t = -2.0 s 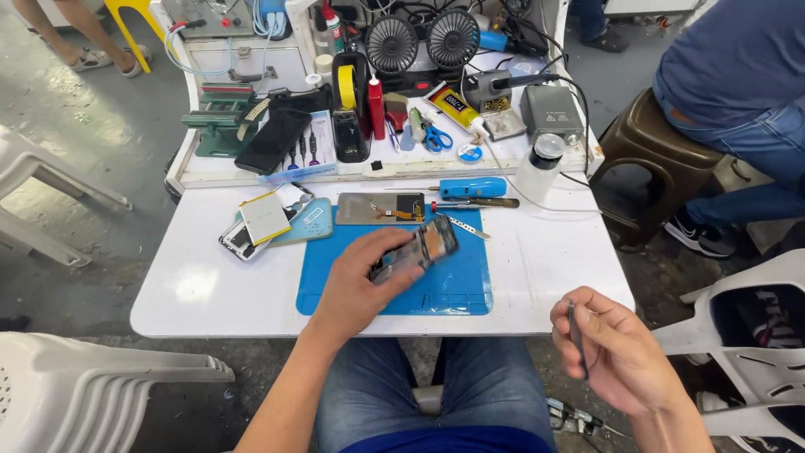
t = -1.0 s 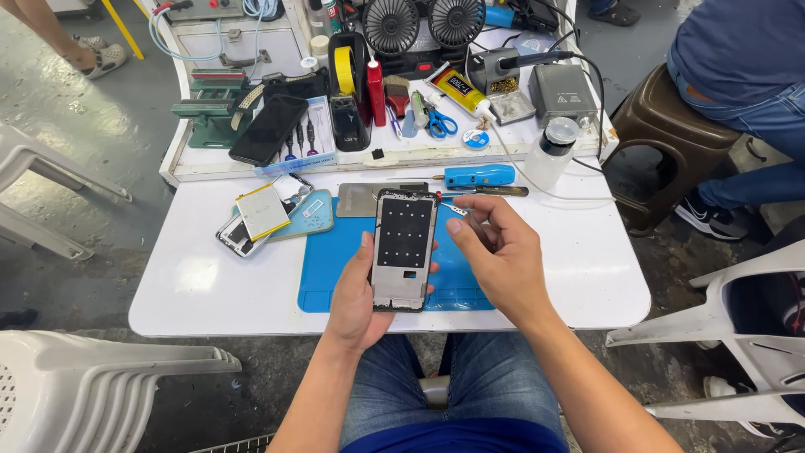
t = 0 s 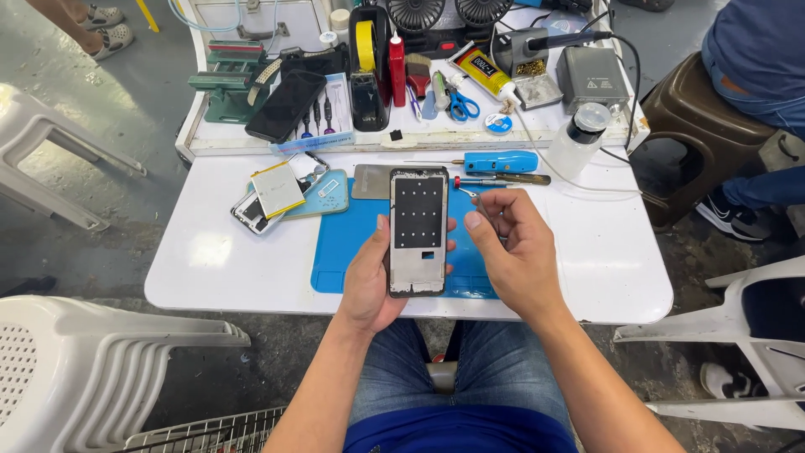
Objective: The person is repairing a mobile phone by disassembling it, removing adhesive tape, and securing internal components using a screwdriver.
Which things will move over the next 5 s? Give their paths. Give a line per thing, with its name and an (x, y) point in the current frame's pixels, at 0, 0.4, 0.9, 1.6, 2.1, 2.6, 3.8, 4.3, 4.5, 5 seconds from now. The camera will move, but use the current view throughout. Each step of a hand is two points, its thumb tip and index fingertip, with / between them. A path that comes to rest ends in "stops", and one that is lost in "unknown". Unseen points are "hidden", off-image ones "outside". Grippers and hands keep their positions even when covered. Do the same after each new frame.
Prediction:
phone frame with black and silver interior: (418, 233) (415, 230) (439, 264) (447, 272) stops
metal tweezers: (488, 214) (488, 266) (510, 233) (517, 245) (510, 241) (501, 244) (501, 249) (504, 255) (508, 258) (503, 253)
left hand: (386, 211)/(435, 206) (387, 226)/(410, 193) (430, 301)/(401, 220) (451, 305)/(418, 250) (465, 294)/(446, 248) (463, 289)/(453, 255) stops
right hand: (472, 214)/(476, 202) (464, 265)/(460, 261) (495, 237)/(487, 240) (513, 250)/(508, 241) (501, 241)/(496, 234) (490, 242)/(489, 236) (493, 245)/(491, 245) (497, 249)/(496, 249) (500, 252)/(499, 252) (492, 245)/(492, 244)

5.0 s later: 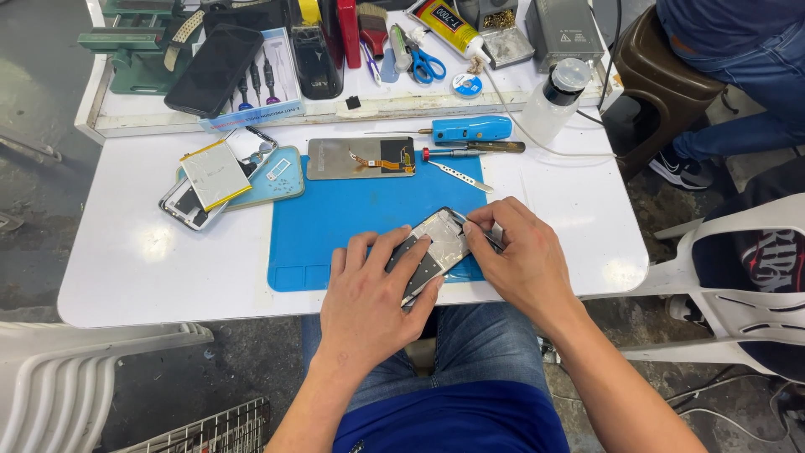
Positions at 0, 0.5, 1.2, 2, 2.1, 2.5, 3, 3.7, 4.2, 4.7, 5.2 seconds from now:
metal tweezers: (482, 234) (481, 234) (486, 236) (483, 236) (486, 237) (488, 242) (488, 244) (494, 248) (488, 245) (497, 252) (499, 250)
right hand: (470, 226)/(470, 224) (469, 225)/(471, 223) (477, 231)/(475, 232) (473, 229)/(474, 231) (476, 233)/(478, 236) (479, 238)/(479, 241) (476, 236)/(476, 238) (482, 240)/(480, 242) (478, 237)/(477, 240) (485, 244)/(485, 247) (488, 247)/(490, 248)

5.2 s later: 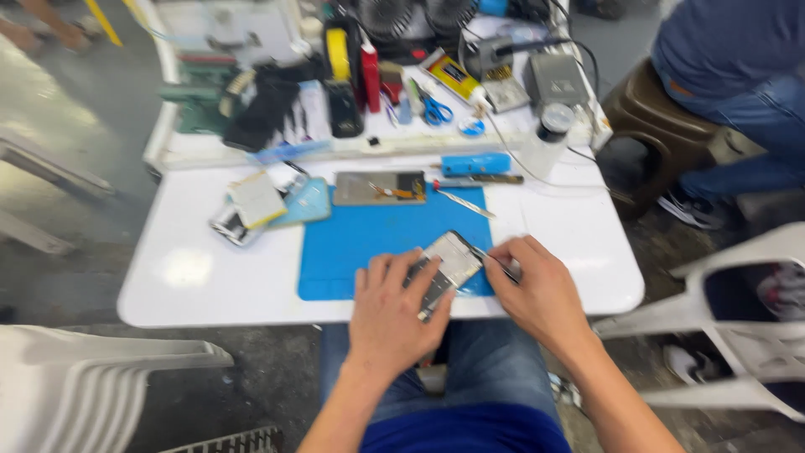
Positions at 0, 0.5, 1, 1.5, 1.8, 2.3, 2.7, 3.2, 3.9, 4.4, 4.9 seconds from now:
phone frame with black and silver interior: (436, 273) (436, 278) (439, 272) (440, 270) (442, 267) (440, 270) (435, 274) (435, 274) (425, 256) stops
metal tweezers: (501, 266) (506, 254) (522, 250) (507, 264) (507, 262) (513, 265) (517, 255) (500, 246) (499, 236) (497, 240) (500, 244)
left hand: (452, 294)/(439, 263) (457, 292)/(442, 258) (458, 292)/(441, 261) (466, 256)/(464, 240) (471, 272)/(454, 245) (466, 266)/(459, 247) (435, 292)/(430, 293) (396, 327)/(393, 320) (443, 284)/(452, 241) (443, 284)/(449, 238) (469, 266)/(463, 243)
right hand: (491, 263)/(493, 265) (497, 252)/(498, 258) (512, 247)/(505, 241) (498, 254)/(494, 254) (495, 253)/(493, 256) (501, 252)/(495, 264) (512, 247)/(503, 260) (495, 242)/(491, 238) (501, 232)/(496, 231) (496, 238)/(494, 236) (496, 241)/(493, 243)

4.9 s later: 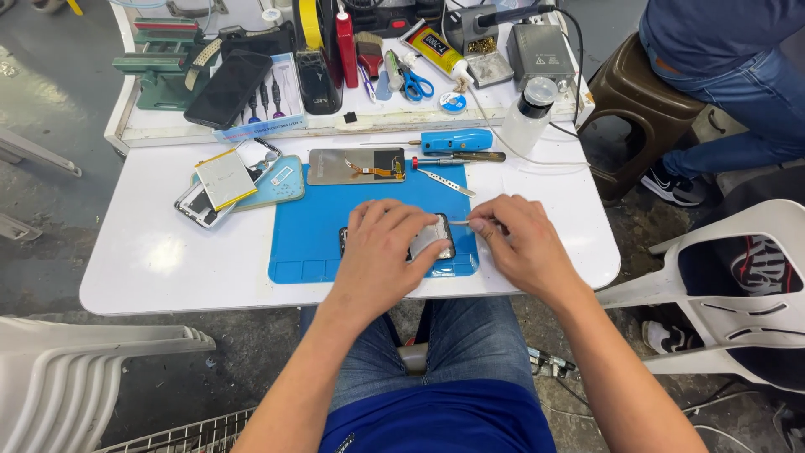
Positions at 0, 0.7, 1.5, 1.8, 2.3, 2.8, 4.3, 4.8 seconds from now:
metal tweezers: (475, 223) (503, 236) (480, 241) (476, 244) stops
left hand: (443, 246)/(438, 222) (308, 352)/(304, 346) (428, 262)/(422, 243) stops
right hand: (471, 220)/(468, 222) (494, 238)/(493, 229) (470, 234)/(477, 240) (464, 237)/(474, 242) (461, 236)/(473, 241) (464, 237)/(475, 243) (470, 245)/(476, 254) (469, 242)/(472, 251)

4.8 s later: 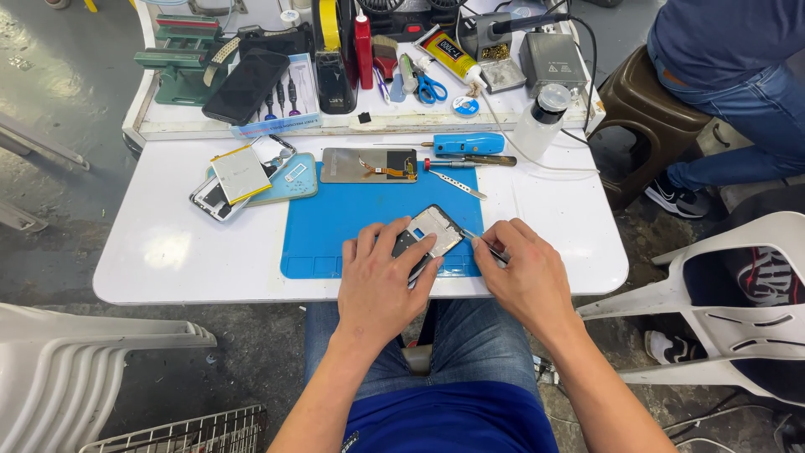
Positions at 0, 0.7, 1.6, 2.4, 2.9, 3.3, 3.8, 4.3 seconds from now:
metal tweezers: (488, 248) (492, 243) (500, 236) (493, 243) (488, 240) (490, 246) stops
right hand: (479, 241)/(482, 251) (480, 239)/(485, 247) (485, 238)/(497, 239) (480, 243)/(486, 243) (478, 239)/(484, 241) (480, 245)/(487, 246) stops

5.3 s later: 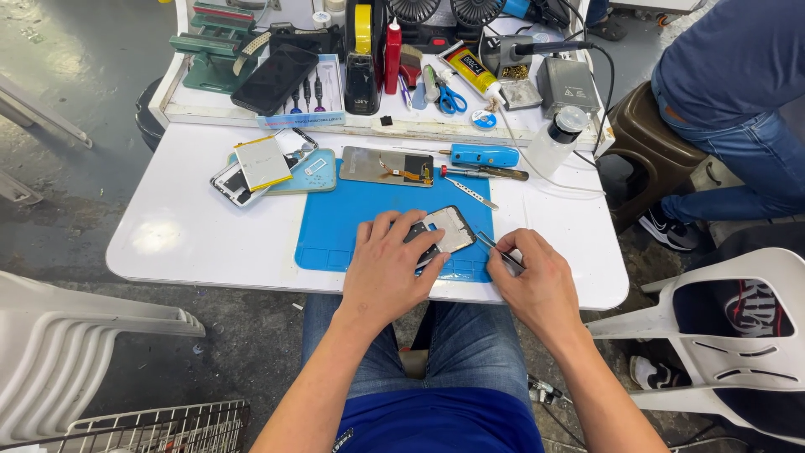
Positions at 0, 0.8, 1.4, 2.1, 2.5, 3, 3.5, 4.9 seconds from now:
metal tweezers: (502, 253) (502, 254) (505, 253) (474, 265) (501, 239) (509, 226) (494, 216) (479, 217)
left hand: (441, 255)/(440, 236) (442, 255)/(439, 235) (442, 255)/(439, 236) (441, 248)/(435, 251) (399, 269)/(390, 289) (376, 296)/(367, 289) (451, 252)/(442, 226) (447, 251)/(442, 226)
right hand: (493, 253)/(497, 252) (497, 255)/(496, 249) (500, 253)/(497, 251) (460, 261)/(455, 256) (491, 239)/(489, 230) (503, 227)/(496, 224) (487, 217)/(486, 210) (481, 222)/(477, 219)

